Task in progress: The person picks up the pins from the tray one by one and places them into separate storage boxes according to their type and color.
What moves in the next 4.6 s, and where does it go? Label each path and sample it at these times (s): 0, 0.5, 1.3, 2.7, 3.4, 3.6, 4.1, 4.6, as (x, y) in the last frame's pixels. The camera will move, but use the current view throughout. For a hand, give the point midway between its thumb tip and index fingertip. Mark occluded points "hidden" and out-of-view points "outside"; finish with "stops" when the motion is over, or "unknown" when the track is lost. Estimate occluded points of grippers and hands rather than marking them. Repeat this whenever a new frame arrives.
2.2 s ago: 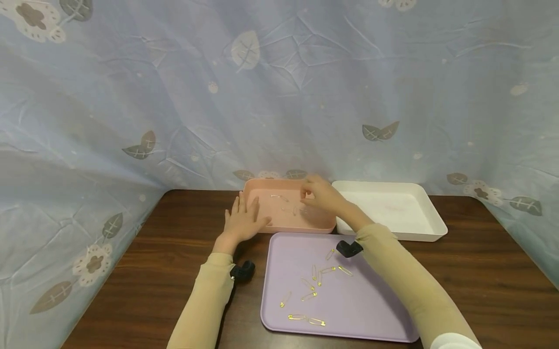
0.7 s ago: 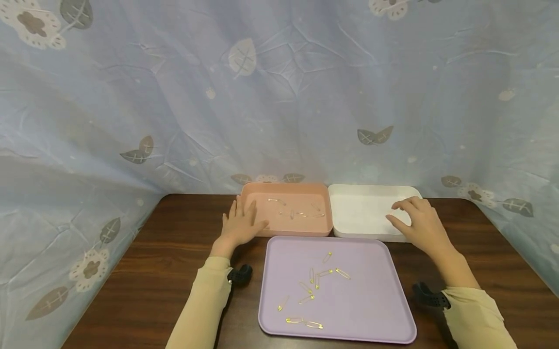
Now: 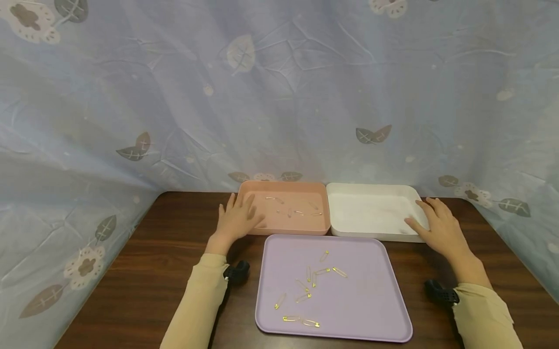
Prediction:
left hand: (259, 203) (279, 203) (313, 232) (325, 258) (320, 262) (321, 262) (322, 258) (323, 252)

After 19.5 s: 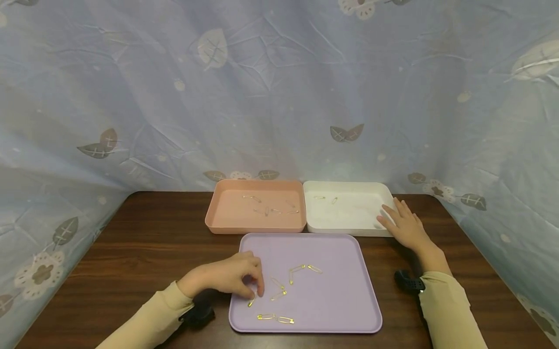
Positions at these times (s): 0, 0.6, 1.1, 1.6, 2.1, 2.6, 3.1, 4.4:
gold safety pin: (253, 301) (263, 298) (264, 300) (270, 289) (274, 277) (288, 260) (305, 240) (332, 197)
left hand: (256, 295) (256, 291) (256, 293) (260, 285) (264, 275) (278, 256) (295, 237) (325, 196)

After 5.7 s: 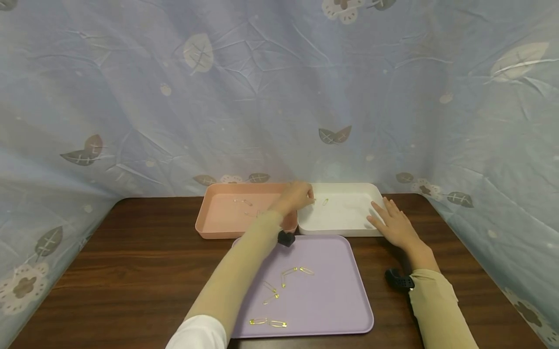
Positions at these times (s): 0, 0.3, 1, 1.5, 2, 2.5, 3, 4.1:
gold safety pin: (307, 271) (307, 271) (307, 271) (307, 271) (307, 271) (307, 271) (308, 272) (313, 245)
left hand: (311, 200) (311, 200) (303, 210) (303, 230) (304, 256) (302, 268) (301, 269) (303, 242)

